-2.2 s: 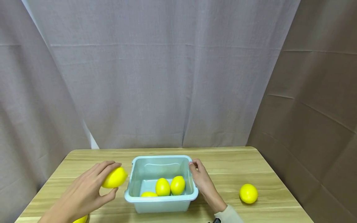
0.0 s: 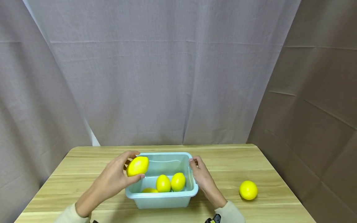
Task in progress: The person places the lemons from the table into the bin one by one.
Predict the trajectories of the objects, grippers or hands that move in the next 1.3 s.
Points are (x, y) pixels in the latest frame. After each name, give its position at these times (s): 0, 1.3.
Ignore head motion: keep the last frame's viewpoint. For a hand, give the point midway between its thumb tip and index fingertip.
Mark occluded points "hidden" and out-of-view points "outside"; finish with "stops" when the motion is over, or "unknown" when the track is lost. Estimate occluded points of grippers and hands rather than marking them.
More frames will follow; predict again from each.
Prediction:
yellow lemon: (137, 167) (148, 172)
left hand: (148, 164) (156, 172)

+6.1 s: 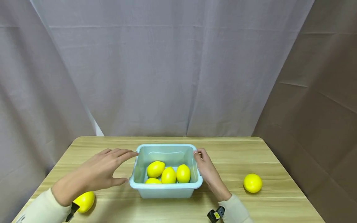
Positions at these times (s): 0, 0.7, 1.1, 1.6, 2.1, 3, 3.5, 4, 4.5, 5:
yellow lemon: (84, 202) (84, 202) (84, 202) (84, 203) (86, 202) (94, 199) (98, 198) (103, 194) (105, 186) (108, 176)

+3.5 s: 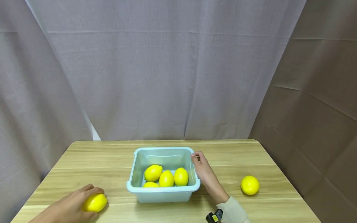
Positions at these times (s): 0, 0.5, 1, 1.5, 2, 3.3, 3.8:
yellow lemon: (95, 203) (101, 198) (103, 190) (106, 179) (108, 174) (131, 167) (140, 166)
left hand: (109, 204) (115, 198) (116, 189) (120, 176) (121, 172) (141, 164) (148, 163)

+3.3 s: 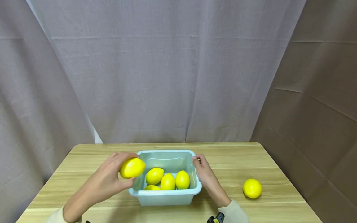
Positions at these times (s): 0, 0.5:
yellow lemon: (132, 168) (141, 167)
left hand: (143, 166) (150, 166)

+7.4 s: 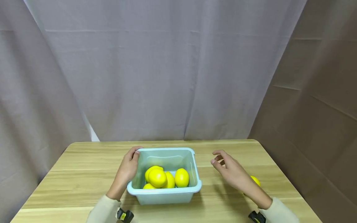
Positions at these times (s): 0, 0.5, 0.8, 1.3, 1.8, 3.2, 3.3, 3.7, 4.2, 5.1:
yellow lemon: (253, 183) (253, 183) (253, 183) (248, 185) (247, 183) (245, 181) (244, 181) (238, 178) (233, 176) (220, 175)
right hand: (217, 157) (233, 163) (238, 172) (250, 175) (247, 179) (242, 178) (241, 177) (237, 175) (231, 171) (220, 169)

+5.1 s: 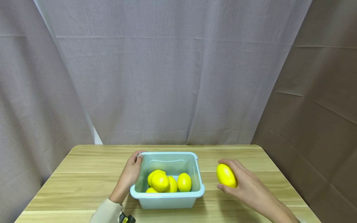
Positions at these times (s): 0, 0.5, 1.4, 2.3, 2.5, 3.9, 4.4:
yellow lemon: (226, 176) (222, 176) (212, 171) (196, 170) (193, 173) (181, 181) (180, 184)
right hand: (223, 173) (219, 173) (210, 169) (199, 169) (195, 172) (184, 184) (184, 185)

